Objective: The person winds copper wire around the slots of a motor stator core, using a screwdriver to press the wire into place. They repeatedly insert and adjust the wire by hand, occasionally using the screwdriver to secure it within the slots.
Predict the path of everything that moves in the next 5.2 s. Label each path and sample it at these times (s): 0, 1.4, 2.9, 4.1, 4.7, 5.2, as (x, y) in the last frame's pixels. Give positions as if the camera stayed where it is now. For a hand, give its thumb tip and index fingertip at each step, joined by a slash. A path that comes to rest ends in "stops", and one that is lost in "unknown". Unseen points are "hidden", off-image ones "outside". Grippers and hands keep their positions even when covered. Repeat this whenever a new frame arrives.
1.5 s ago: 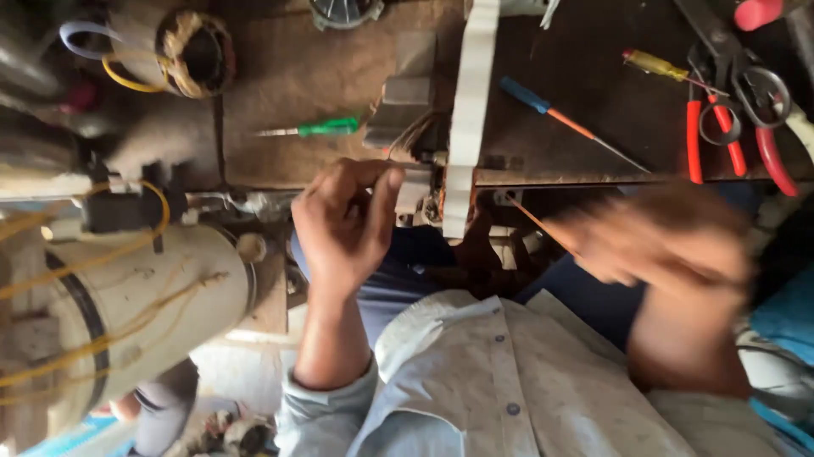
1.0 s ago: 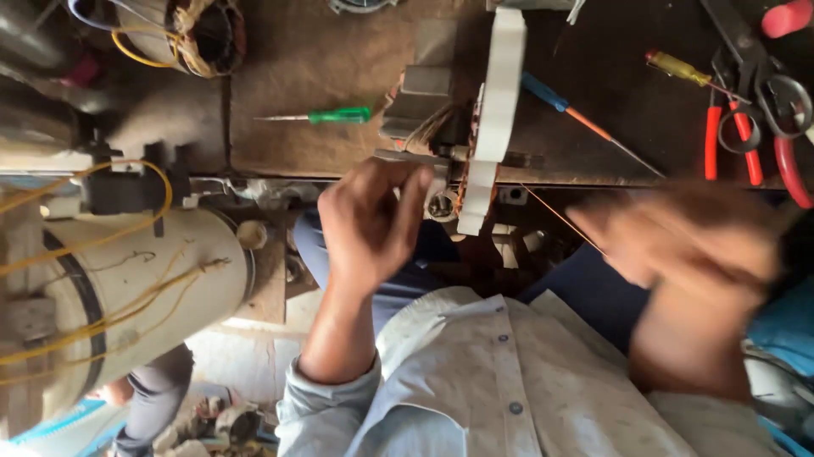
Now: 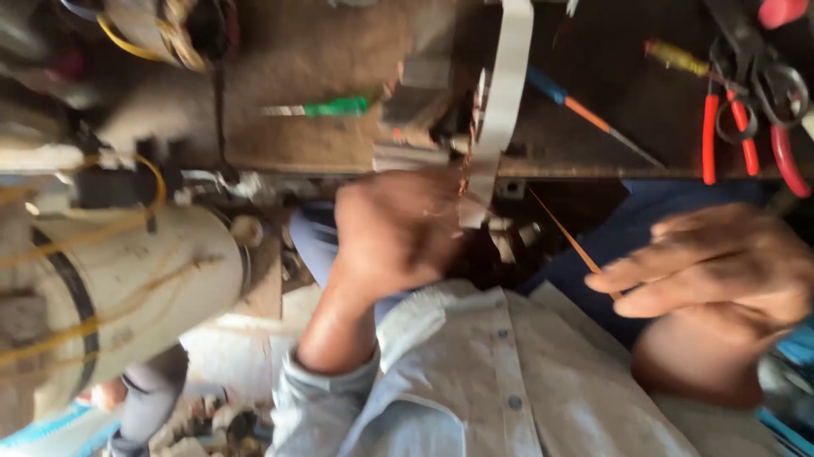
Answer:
thin copper winding wire: (572, 241) (588, 262) hidden hidden (601, 222) (553, 231)
left hand: (468, 208)/(477, 202) (472, 209)/(478, 204) (525, 291)/(534, 279) (460, 157)/(452, 156) (482, 232)/(491, 232) (492, 248)/(503, 241)
right hand: (625, 259)/(589, 226) (640, 285)/(660, 277) (625, 248)/(611, 253) (569, 186)/(551, 183) (638, 248)/(626, 237) (626, 248)/(612, 254)

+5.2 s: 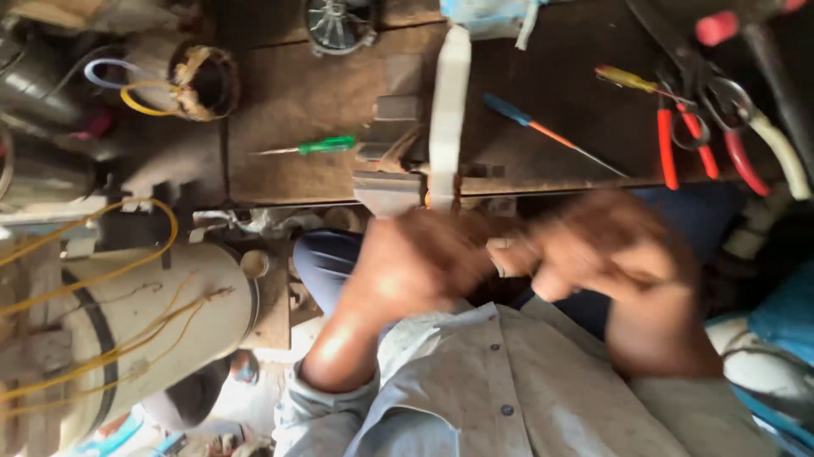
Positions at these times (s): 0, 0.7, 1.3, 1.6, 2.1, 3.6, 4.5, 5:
thin copper winding wire: (511, 241) (499, 207) (488, 178) hidden hidden hidden (516, 199) (501, 178)
left hand: (459, 260)/(467, 253) (425, 194)/(411, 211) (410, 182)/(408, 184) (484, 213)/(474, 202) (461, 225)/(460, 207) (465, 191)/(457, 173) (508, 256)/(514, 225) (505, 255)/(509, 241)
right hand: (577, 252)/(566, 258) (492, 170)/(482, 174) (528, 212)/(514, 207) (505, 198)/(492, 206) (509, 178)/(503, 178) unknown

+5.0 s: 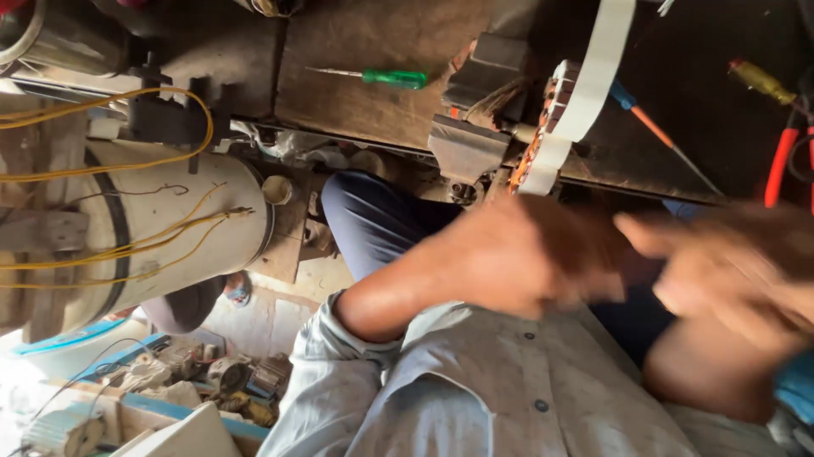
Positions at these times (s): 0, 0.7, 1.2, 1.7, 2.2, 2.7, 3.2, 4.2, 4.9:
thin copper winding wire: (590, 177) (573, 142) (563, 149) hidden hidden hidden hidden hidden hidden
left hand: (593, 265)/(603, 251) (530, 156)/(526, 159) (536, 154)/(533, 152) (515, 168)/(505, 179) (532, 171)/(523, 167) (506, 148)/(491, 158) (515, 143)/(509, 141) (512, 147)/(505, 148) (484, 119)/(482, 129)
right hand: (661, 261)/(644, 252) (626, 172)/(609, 173) (613, 174)/(602, 172) (620, 189)/(604, 188) (614, 187)/(602, 182) (619, 176)/(602, 174) (620, 179)/(607, 178) (632, 157)/(620, 160) (676, 143)/(687, 129)

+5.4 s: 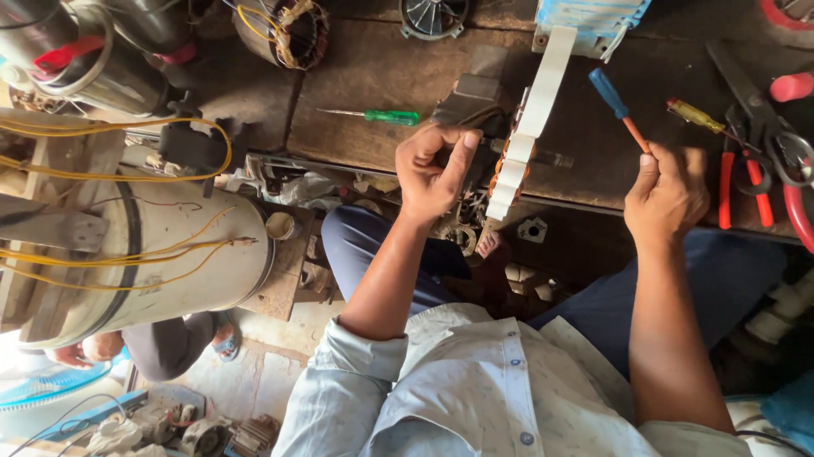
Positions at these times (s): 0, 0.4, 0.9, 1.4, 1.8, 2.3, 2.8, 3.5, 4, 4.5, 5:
blue-handled screwdriver with orange sleeve: (637, 135) (626, 157) (623, 153) (706, 187) (665, 198) (650, 189) (636, 186) (613, 196) (665, 202) (633, 179) (617, 170)
left hand: (472, 136)/(470, 142) (493, 136)/(485, 134) (495, 139)/(488, 133) (488, 159)/(483, 134) (491, 201)/(491, 150) (492, 213)/(492, 164) (496, 212)/(497, 162) (438, 161)/(453, 138) (449, 163)/(458, 111) (505, 202)/(484, 134) (508, 205)/(483, 138)
right hand: (647, 147)/(648, 138) (642, 153)/(643, 145) (643, 156)/(643, 146) (684, 174)/(703, 166) (622, 197)/(632, 190) (605, 199)/(619, 189) (598, 190)/(612, 183) (580, 185)/(598, 183) (622, 194)/(645, 192) (580, 183)/(592, 172) (567, 172)/(578, 166)

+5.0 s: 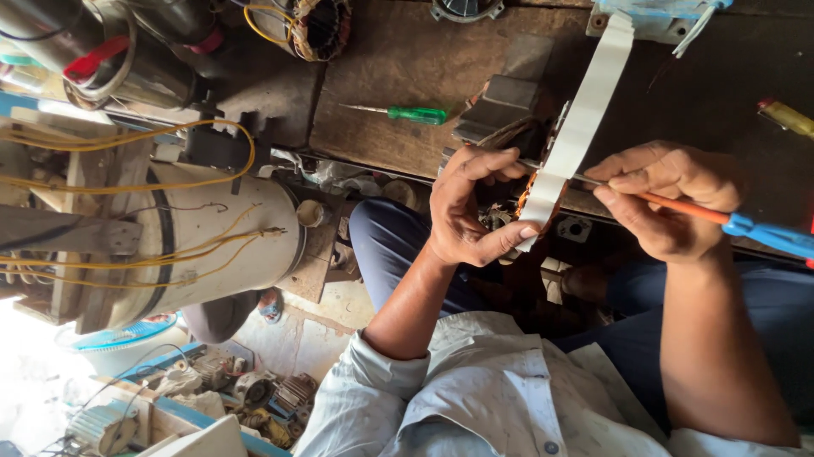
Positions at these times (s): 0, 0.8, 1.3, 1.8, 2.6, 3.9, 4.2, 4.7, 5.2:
blue-handled screwdriver with orange sleeve: (674, 206) (703, 218) hidden hidden (702, 159) stops
thin copper winding wire: hidden hidden hidden hidden (588, 212) (585, 223) (581, 196) (611, 225) (631, 243)
left hand: (537, 230)/(512, 154) (536, 232)/(508, 144) (535, 214)/(517, 151) (536, 242)/(535, 159) (518, 244)/(521, 156) (601, 339)/(619, 319) (504, 181)/(498, 178) (512, 174)/(505, 169) (512, 173)/(501, 179)
right hand: (614, 189)/(628, 183) (635, 202)/(648, 200) unknown

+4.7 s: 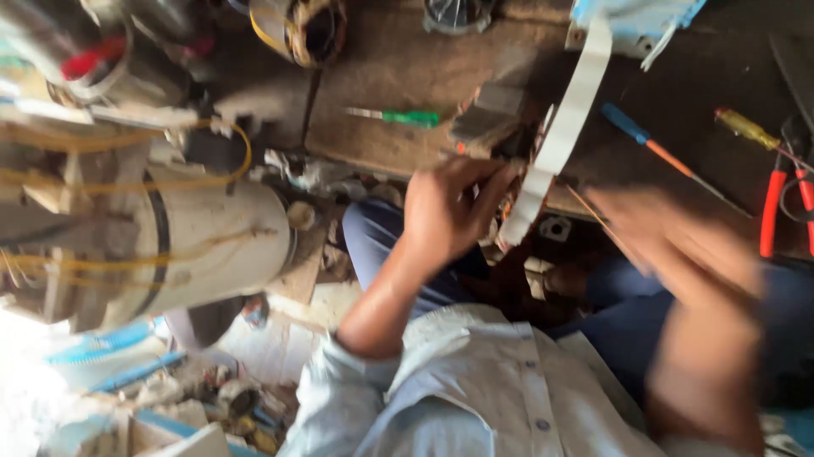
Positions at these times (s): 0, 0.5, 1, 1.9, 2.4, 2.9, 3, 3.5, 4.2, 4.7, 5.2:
thin copper winding wire: (595, 217) (614, 233) (635, 259) (598, 218) (604, 227) (605, 229) (615, 274) (603, 244) (562, 208) (561, 188) (572, 207)
left hand: (506, 172)/(499, 168) (507, 170)/(496, 177) (504, 226)/(521, 197) (515, 179)/(513, 164) (509, 182)/(508, 166) (513, 183)/(508, 181) (535, 258)/(539, 257) (564, 301)/(573, 291) (515, 174)/(505, 174) (515, 173)/(513, 171) (498, 167)/(494, 166)
right hand: (637, 224)/(618, 214) (680, 277)/(649, 254) (706, 314)/(664, 302) (633, 231)/(608, 227) (634, 239)/(606, 229) (639, 243)/(617, 238) (701, 315)/(664, 313) (692, 328)/(662, 333) (597, 203)/(586, 201) (601, 205)/(591, 200) (617, 230)/(601, 227)

